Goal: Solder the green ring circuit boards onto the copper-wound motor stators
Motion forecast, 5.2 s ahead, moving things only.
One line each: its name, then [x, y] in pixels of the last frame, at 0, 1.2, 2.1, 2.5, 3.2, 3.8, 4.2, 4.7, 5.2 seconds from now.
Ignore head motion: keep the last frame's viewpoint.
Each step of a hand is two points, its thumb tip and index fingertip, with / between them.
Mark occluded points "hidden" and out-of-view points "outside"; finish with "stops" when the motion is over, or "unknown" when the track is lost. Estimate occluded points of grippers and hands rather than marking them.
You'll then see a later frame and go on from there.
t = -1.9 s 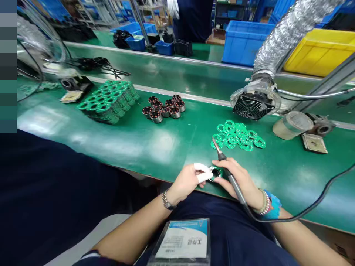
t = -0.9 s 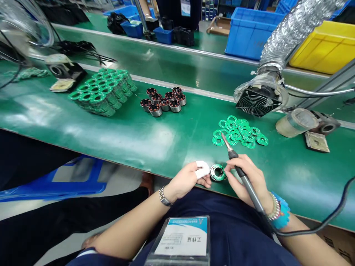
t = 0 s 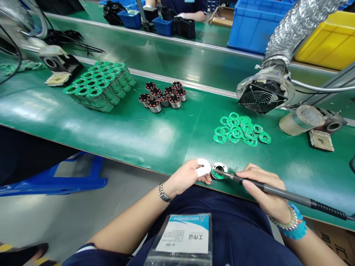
soldering iron: [266, 188] [332, 163] [240, 180] [239, 179] [237, 180] [237, 180] [237, 180] [237, 180] [246, 181]
left hand: [214, 170]/[211, 174] [216, 170]/[212, 174] [217, 170]/[214, 172] [216, 174]/[214, 175] [211, 173]/[211, 177] [208, 175]/[209, 175] [216, 171]/[211, 174] [218, 171]/[213, 168] [218, 177]/[221, 173]
right hand: [243, 181]/[236, 177] [305, 151]/[305, 146] [224, 177]/[225, 166] [223, 177]/[224, 166] [223, 176]/[223, 168] [223, 177]/[223, 168] [224, 177]/[222, 169] [223, 177]/[223, 168] [233, 176]/[233, 171]

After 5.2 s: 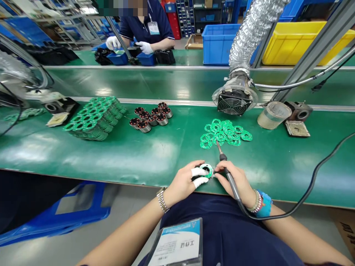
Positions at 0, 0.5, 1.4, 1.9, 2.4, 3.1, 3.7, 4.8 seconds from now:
soldering iron: [230, 177] [223, 176] [219, 176] [224, 174] [220, 169] [221, 165] [213, 168] [228, 181]
right hand: [218, 175]/[217, 170] [217, 172]/[211, 170] [212, 177]/[211, 176] [215, 169]/[210, 168] [213, 166]/[209, 161] [213, 163]/[208, 160] [212, 169]/[204, 159] [219, 174]/[213, 167]

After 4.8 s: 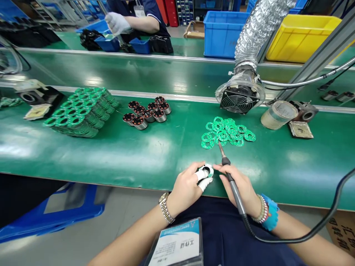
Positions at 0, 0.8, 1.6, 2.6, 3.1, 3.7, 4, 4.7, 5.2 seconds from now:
soldering iron: [233, 186] [233, 176] [226, 177] [227, 176] [227, 176] [227, 176] [227, 176] [228, 178] [223, 182]
left hand: [210, 179]/[210, 173] [210, 179]/[210, 174] [201, 172]/[202, 172] [204, 169]/[204, 176] [203, 170]/[202, 176] [207, 170]/[203, 173] [208, 171]/[205, 173] [213, 170]/[205, 169] [204, 178]/[202, 182]
right hand: [223, 178]/[217, 171] [221, 170]/[215, 165] [214, 178]/[208, 169] [214, 178]/[208, 167] [215, 179]/[208, 167] [215, 178]/[209, 168] [215, 178]/[209, 168] [215, 178]/[209, 169] [210, 180]/[206, 169]

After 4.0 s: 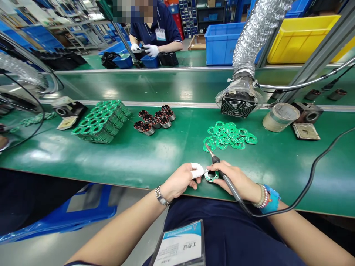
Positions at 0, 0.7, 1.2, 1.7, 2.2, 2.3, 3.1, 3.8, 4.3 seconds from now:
soldering iron: [226, 178] [227, 179] [223, 184] [223, 184] [223, 183] [223, 183] [223, 184] [248, 170] [266, 147]
stator topped with green ring board: hidden hidden hidden hidden hidden hidden hidden [196, 168] [198, 81]
left hand: [208, 173]/[206, 175] [213, 172]/[205, 171] [205, 180]/[204, 184] [197, 183]/[201, 179] [202, 178]/[202, 184] [199, 183]/[202, 179] [207, 176]/[203, 180] [215, 184]/[213, 169] [203, 94]/[197, 90]
right hand: [215, 180]/[209, 170] [215, 180]/[209, 171] [211, 181]/[206, 171] [212, 181]/[207, 170] [211, 182]/[208, 171] [211, 182]/[207, 172] [211, 182]/[207, 170] [231, 166]/[232, 157] [250, 146]/[253, 138]

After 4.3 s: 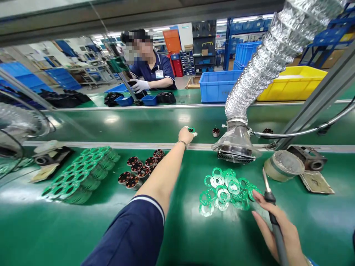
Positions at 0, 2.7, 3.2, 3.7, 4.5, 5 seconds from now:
soldering iron: [276, 224] hidden hidden [282, 193] [240, 226] [210, 207]
stator topped with green ring board: [191, 132] [101, 176] stops
copper-wound stator: hidden [198, 132] [205, 136] [215, 137] [140, 199] [152, 220]
copper-wound stator: hidden [213, 133] [213, 133] [222, 133] hidden hidden
left hand: [197, 135]/[191, 131] [200, 127]/[198, 124] [207, 136]/[208, 132] [218, 135]/[218, 132] [137, 200]/[144, 189] [153, 228]/[155, 217]

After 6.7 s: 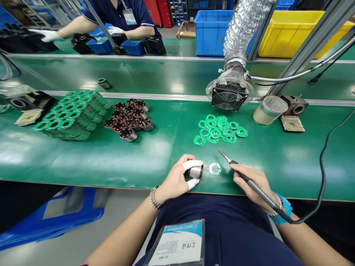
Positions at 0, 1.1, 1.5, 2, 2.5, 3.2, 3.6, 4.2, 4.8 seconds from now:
soldering iron: [252, 184] [248, 180] [248, 180] [249, 181] [257, 179] [243, 174] [241, 168] [221, 168] [217, 168]
copper-wound stator: [196, 171] [198, 170] [198, 170] [198, 171] [199, 170] [200, 169] [203, 171] [202, 171] [201, 173]
green ring circuit board: [215, 169] [215, 169] [215, 169] [215, 169] [215, 169] [221, 166] [219, 165] [210, 163] [202, 171]
left hand: [196, 179]/[203, 166] [197, 177]/[204, 164] [197, 177]/[204, 164] [197, 177]/[204, 164] [197, 177]/[205, 164] [204, 178]/[205, 159] [208, 180]/[205, 163] [208, 179]/[203, 164] [206, 179]/[200, 167]
right hand: [235, 178]/[229, 171] [234, 178]/[229, 174] [234, 178]/[229, 174] [235, 179]/[230, 175] [241, 176]/[237, 171] [235, 168]/[228, 162] [221, 165]/[223, 153] [211, 171]/[207, 154] [203, 180]/[199, 163]

